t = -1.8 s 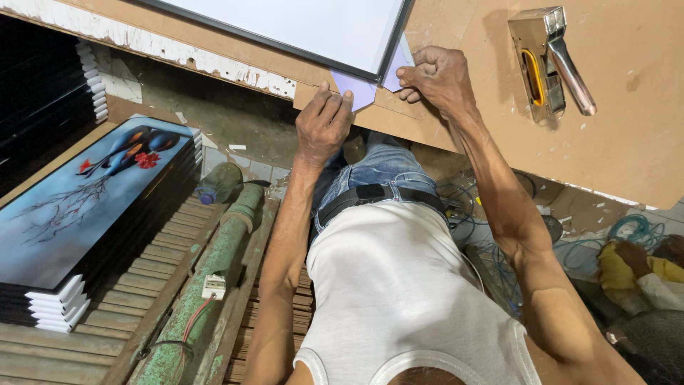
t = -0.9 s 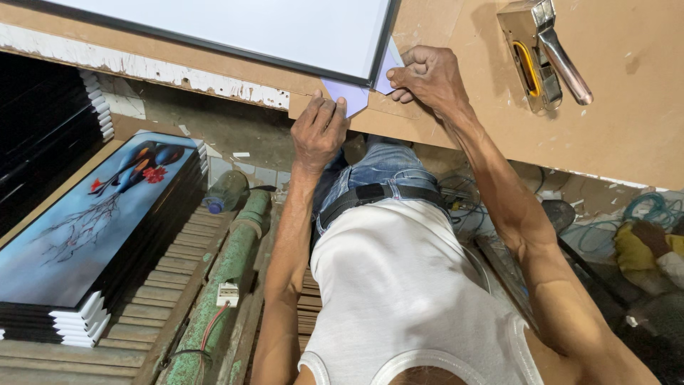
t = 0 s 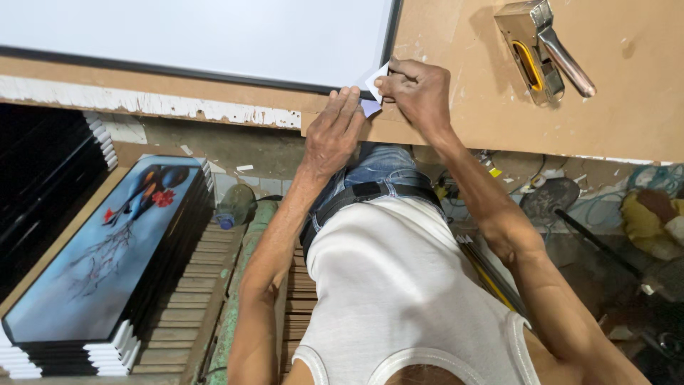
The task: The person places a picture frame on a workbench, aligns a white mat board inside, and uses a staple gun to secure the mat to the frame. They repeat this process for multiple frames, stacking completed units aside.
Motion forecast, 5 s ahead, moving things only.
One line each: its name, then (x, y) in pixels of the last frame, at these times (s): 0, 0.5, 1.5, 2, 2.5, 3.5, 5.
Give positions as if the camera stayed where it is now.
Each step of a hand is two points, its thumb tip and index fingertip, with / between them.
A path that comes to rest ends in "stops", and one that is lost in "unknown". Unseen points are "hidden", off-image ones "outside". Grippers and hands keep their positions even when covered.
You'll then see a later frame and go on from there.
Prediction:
metal staple gun with yellow grip: (540, 53) (540, 53) (540, 53) (540, 53) (540, 53) (536, 84) (405, 148)
lilac and white paper corner protector: (374, 92) (379, 90) (369, 105) (371, 116) (368, 120) (379, 118) (377, 117)
left hand: (357, 115)/(357, 107) (368, 92)/(367, 89) (365, 119)/(384, 96) (370, 125)/(384, 106) (374, 126)/(384, 113) (354, 129)/(364, 120) (357, 132)/(375, 118)
right hand: (380, 80)/(387, 62) (381, 80)/(393, 74) (373, 115)/(383, 104) (381, 126)/(385, 118) (386, 125)/(385, 122) (533, 103)/(557, 103) (404, 183)/(413, 144)

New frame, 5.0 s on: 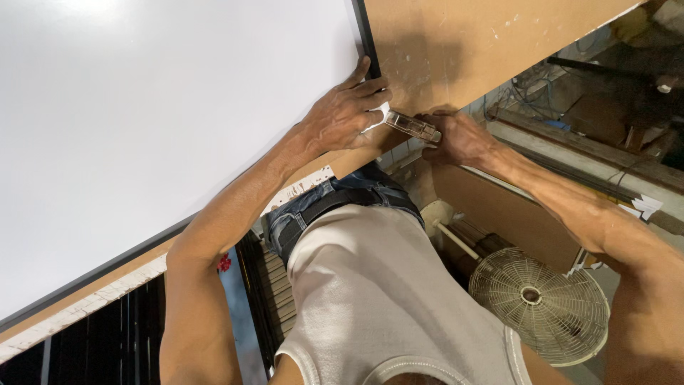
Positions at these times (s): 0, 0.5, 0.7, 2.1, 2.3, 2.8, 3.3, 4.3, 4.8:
black picture frame with white panel: (150, 118) (150, 118) (150, 118) (187, 78) (195, 86) (58, 185) (121, 151) outside outside
metal staple gun with yellow grip: (417, 127) (441, 101) (466, 48) outside stops
lilac and white paper corner protector: (378, 115) (376, 109) (372, 108) (372, 122) (374, 124) (382, 117) (377, 146) hidden hidden
left hand: (368, 137)/(379, 118) (362, 125)/(374, 106) (361, 123)/(376, 101) (359, 142)/(352, 138) (360, 150)/(353, 146) (250, 184)/(222, 194) (80, 226)/(71, 197) outside outside
right hand: (429, 154)/(418, 116) (437, 127)/(447, 110) (466, 75)/(468, 68) (374, 96)/(365, 101) (374, 97)/(365, 100) (379, 102)/(360, 78) (371, 142)/(339, 117) outside (342, 135)/(307, 90)

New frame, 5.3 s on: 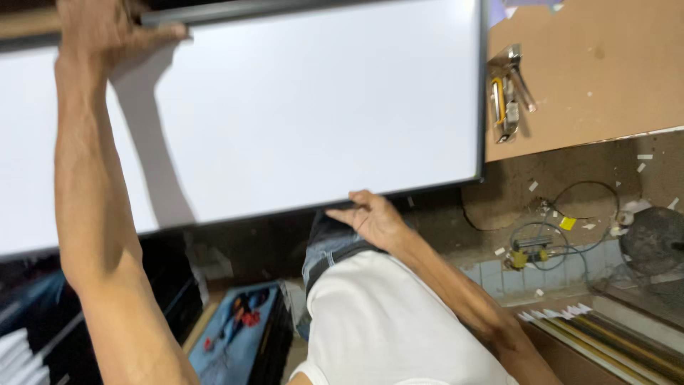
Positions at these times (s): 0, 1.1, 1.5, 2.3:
black picture frame with white panel: (235, 123) (228, 94) (220, 96) (211, 91)
lilac and white paper corner protector: hidden (462, 28) (461, 29) (401, 48)
left hand: (194, 35)/(152, 1) (275, 29)/(276, 19) (272, 36)/(271, 28) (395, 120)/(387, 64)
right hand: (351, 192)/(355, 193) (448, 55)/(477, 8) (447, 56)/(468, 15) (404, 63)/(408, 38)

